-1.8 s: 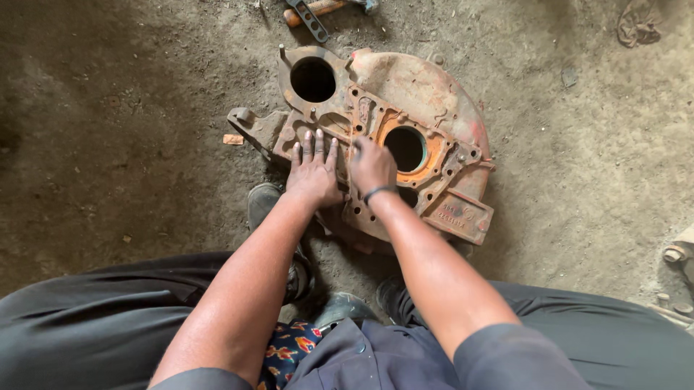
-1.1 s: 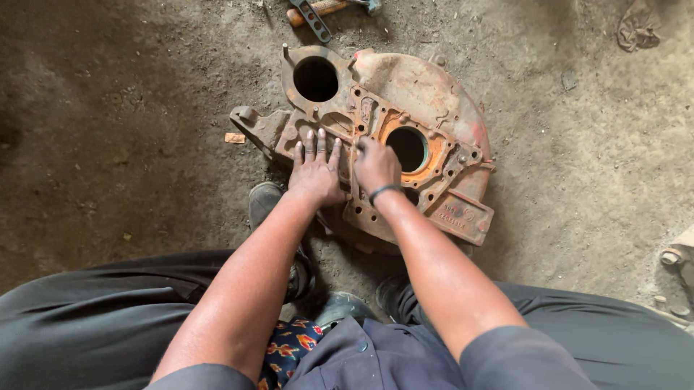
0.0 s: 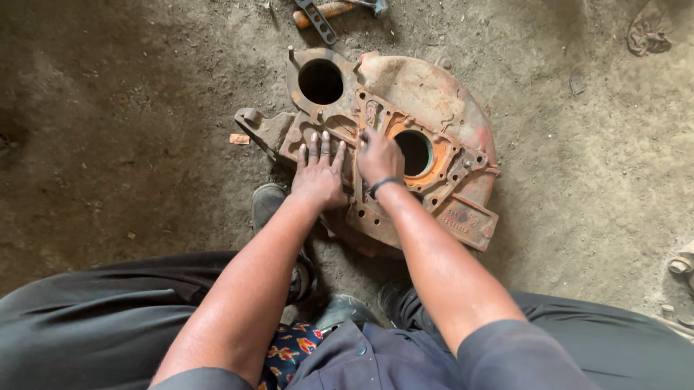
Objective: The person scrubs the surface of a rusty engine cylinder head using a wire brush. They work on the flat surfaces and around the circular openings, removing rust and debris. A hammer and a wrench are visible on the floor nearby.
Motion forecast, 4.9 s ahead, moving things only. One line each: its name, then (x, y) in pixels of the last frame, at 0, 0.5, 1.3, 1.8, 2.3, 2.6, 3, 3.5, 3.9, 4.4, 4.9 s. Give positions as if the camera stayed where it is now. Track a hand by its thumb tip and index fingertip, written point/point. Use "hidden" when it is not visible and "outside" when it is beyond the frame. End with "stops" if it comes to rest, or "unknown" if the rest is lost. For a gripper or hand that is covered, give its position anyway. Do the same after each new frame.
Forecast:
small dark scrubbing tool: (364, 138) (369, 143) (364, 139) (361, 125) (364, 120) (360, 121) (360, 115) (365, 125) stops
right hand: (370, 142)/(360, 133) (371, 149)/(366, 135) (369, 144)/(361, 137) (367, 131)/(356, 124) (361, 123)/(357, 117) (366, 126)/(358, 118) (365, 119)/(357, 106) (369, 131)/(362, 128) (375, 134)/(364, 128) (366, 134)/(361, 127) (375, 132)/(360, 127)

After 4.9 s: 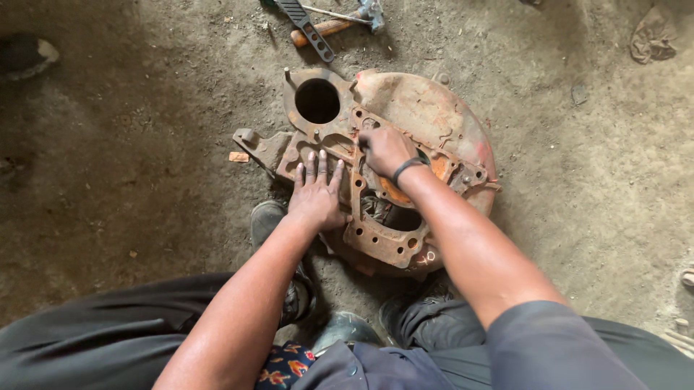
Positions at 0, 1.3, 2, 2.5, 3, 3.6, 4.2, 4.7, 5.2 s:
small dark scrubbing tool: (363, 143) (358, 142) (375, 183) (373, 198) (368, 197) (353, 155) (356, 136) (341, 114) hidden
right hand: (372, 148)/(358, 143) (366, 145)/(353, 138) (373, 190)/(375, 178) (375, 204)/(377, 194) (375, 206)/(379, 196) (374, 218)/(373, 202) (369, 205)/(366, 202) (374, 212)/(370, 199) (368, 213)/(363, 198)

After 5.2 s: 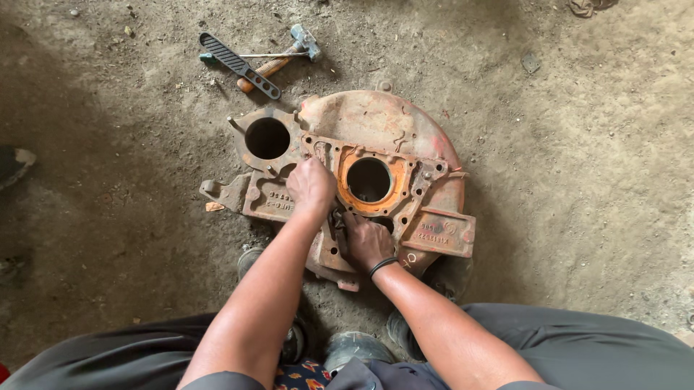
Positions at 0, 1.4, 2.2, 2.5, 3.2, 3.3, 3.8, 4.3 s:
small dark scrubbing tool: hidden (323, 155) (312, 154) hidden hidden hidden (308, 148) (310, 170)
left hand: (319, 171)/(319, 175) (316, 172)/(319, 168) (325, 155)/(312, 158) (321, 187)/(315, 188) (325, 183)/(323, 190) (322, 184)/(318, 188) (324, 153)/(312, 151) (311, 174)/(304, 175)

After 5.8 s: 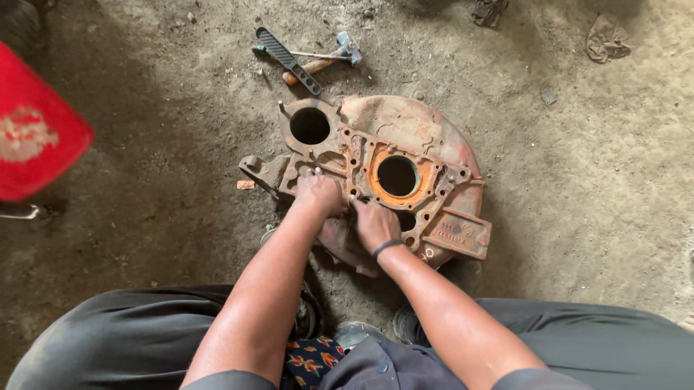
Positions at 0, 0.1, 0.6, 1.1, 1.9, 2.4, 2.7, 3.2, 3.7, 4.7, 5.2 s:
small dark scrubbing tool: (352, 205) (352, 205) (359, 207) (357, 202) (359, 199) (361, 193) (364, 195) (360, 196) (354, 188) stops
left hand: (339, 208)/(325, 189) (336, 204)/(326, 190) (332, 202)/(328, 193) (338, 205)/(331, 196) (336, 202)/(326, 184) (340, 207)/(320, 171) (344, 214)/(321, 174) (342, 212)/(321, 172) (345, 214)/(322, 172) (349, 210)/(326, 169) (340, 207)/(329, 175)
right hand: (365, 207)/(353, 199) (360, 205)/(349, 198) (367, 214)/(356, 202) (366, 204)/(355, 192) (367, 203)/(357, 192) (370, 198)/(358, 186) (370, 200)/(361, 186) (367, 201)/(357, 192) (361, 192)/(356, 185) stops

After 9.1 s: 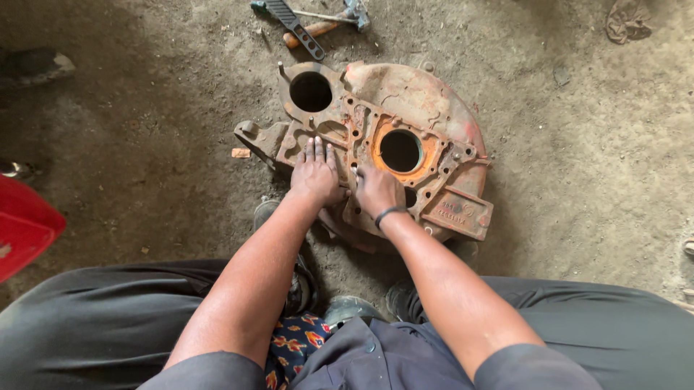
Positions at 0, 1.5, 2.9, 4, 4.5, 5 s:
small dark scrubbing tool: (358, 175) (345, 161) (356, 130) (366, 158) (365, 171) (365, 170)
left hand: (348, 192)/(327, 143) (335, 174)/(326, 139) (350, 188)/(329, 140) (352, 190)/(334, 141) (351, 185)/(335, 139) (347, 182)/(336, 139)
right hand: (358, 175)/(357, 175) (352, 162)/(348, 160) (359, 134)/(352, 127) (365, 161)/(363, 151) (366, 179)/(366, 159) (367, 177)/(368, 155)

